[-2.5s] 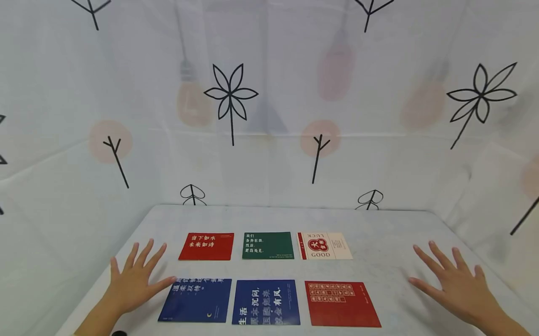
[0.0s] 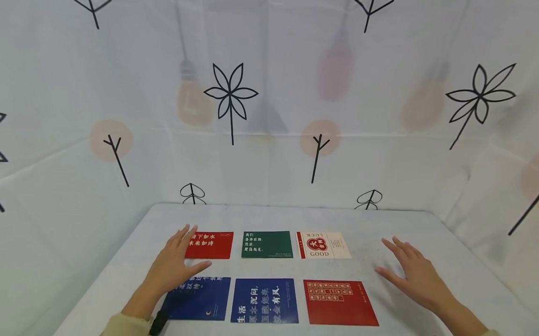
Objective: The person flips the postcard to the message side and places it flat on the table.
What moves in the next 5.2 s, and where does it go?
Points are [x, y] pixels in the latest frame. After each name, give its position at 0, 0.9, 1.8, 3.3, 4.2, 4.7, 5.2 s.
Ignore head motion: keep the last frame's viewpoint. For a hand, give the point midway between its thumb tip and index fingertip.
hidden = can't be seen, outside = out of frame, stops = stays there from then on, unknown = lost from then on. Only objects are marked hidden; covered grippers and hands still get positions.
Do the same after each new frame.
left hand: [209, 246] [223, 245] [239, 241] [267, 235] [285, 238] [296, 241] [304, 240]
right hand: [388, 256] [379, 254] [371, 250] [361, 241] [350, 238] [345, 236] [341, 235]

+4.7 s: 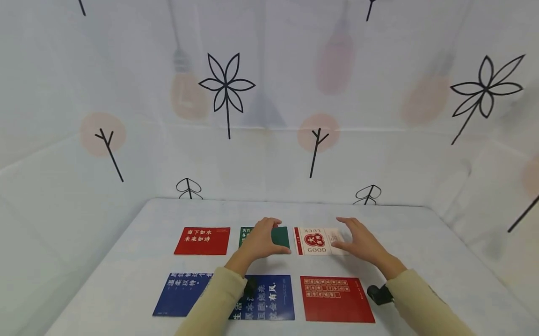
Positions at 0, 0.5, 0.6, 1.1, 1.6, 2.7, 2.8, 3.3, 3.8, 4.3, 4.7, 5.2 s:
cream and red GOOD LUCK postcard: [321, 241] [321, 241] [321, 241] [320, 240] [321, 240] [320, 239] [321, 239] [322, 239] [324, 237] [324, 232] stops
left hand: [293, 238] [301, 236] [303, 236] [305, 237] [307, 239] [307, 238] [307, 238] [305, 229] [307, 235] [306, 230] stops
right hand: [343, 232] [339, 231] [338, 231] [342, 239] [345, 238] [346, 239] [345, 238] [351, 234] [357, 237] [358, 231] [360, 228] [359, 226]

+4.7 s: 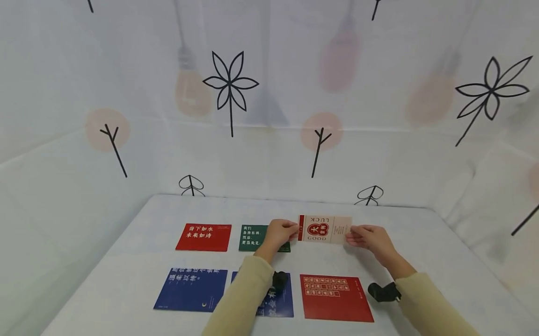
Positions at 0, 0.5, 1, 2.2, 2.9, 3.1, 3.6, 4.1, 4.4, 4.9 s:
left hand: [306, 228] [304, 226] [304, 225] [304, 230] [305, 232] [305, 234] [306, 236] [306, 239] stops
right hand: [361, 229] [360, 227] [359, 227] [356, 231] [356, 233] [356, 233] [357, 236] [356, 239] [356, 242] [355, 245]

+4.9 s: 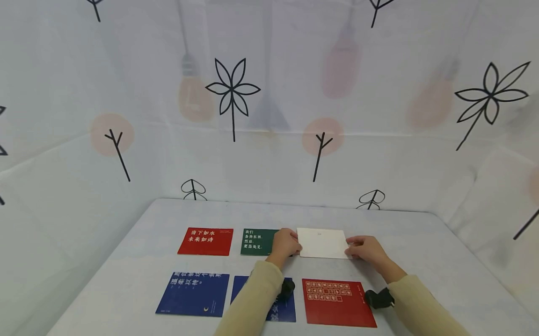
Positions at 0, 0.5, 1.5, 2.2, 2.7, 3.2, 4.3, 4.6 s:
left hand: [307, 245] [307, 245] [310, 243] [310, 248] [313, 254] [314, 262] [315, 279] [316, 283]
right hand: [357, 248] [357, 249] [357, 246] [353, 251] [353, 256] [355, 264] [357, 285] [360, 289]

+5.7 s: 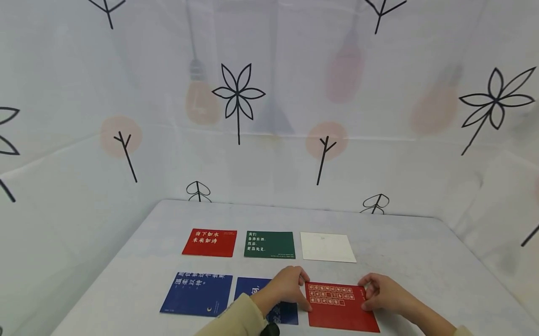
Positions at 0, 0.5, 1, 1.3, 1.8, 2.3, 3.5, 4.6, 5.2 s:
red postcard with boxed characters: [340, 306] [341, 305] [341, 304] [341, 302] [342, 297] [341, 288] [343, 282] [342, 288] [341, 293]
left hand: [318, 298] [318, 296] [318, 294] [319, 293] [319, 290] [318, 287] [320, 287] [318, 289] [317, 284]
right hand: [369, 298] [370, 298] [370, 295] [373, 296] [377, 295] [380, 287] [384, 279] [378, 285] [376, 285]

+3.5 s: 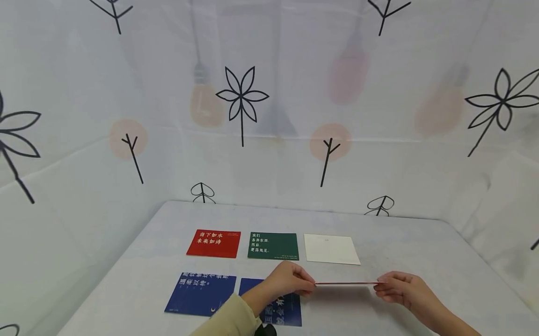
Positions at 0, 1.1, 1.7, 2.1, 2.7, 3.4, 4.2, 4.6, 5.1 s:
red postcard with boxed characters: [346, 284] [345, 290] [345, 295] [344, 298] [345, 304] stops
left hand: [323, 289] [321, 291] [320, 286] [319, 290] [320, 295] [320, 294] [320, 290] [316, 285] [312, 281]
right hand: [388, 281] [382, 288] [380, 287] [381, 291] [380, 299] [378, 300] [377, 296] [372, 292] [363, 285]

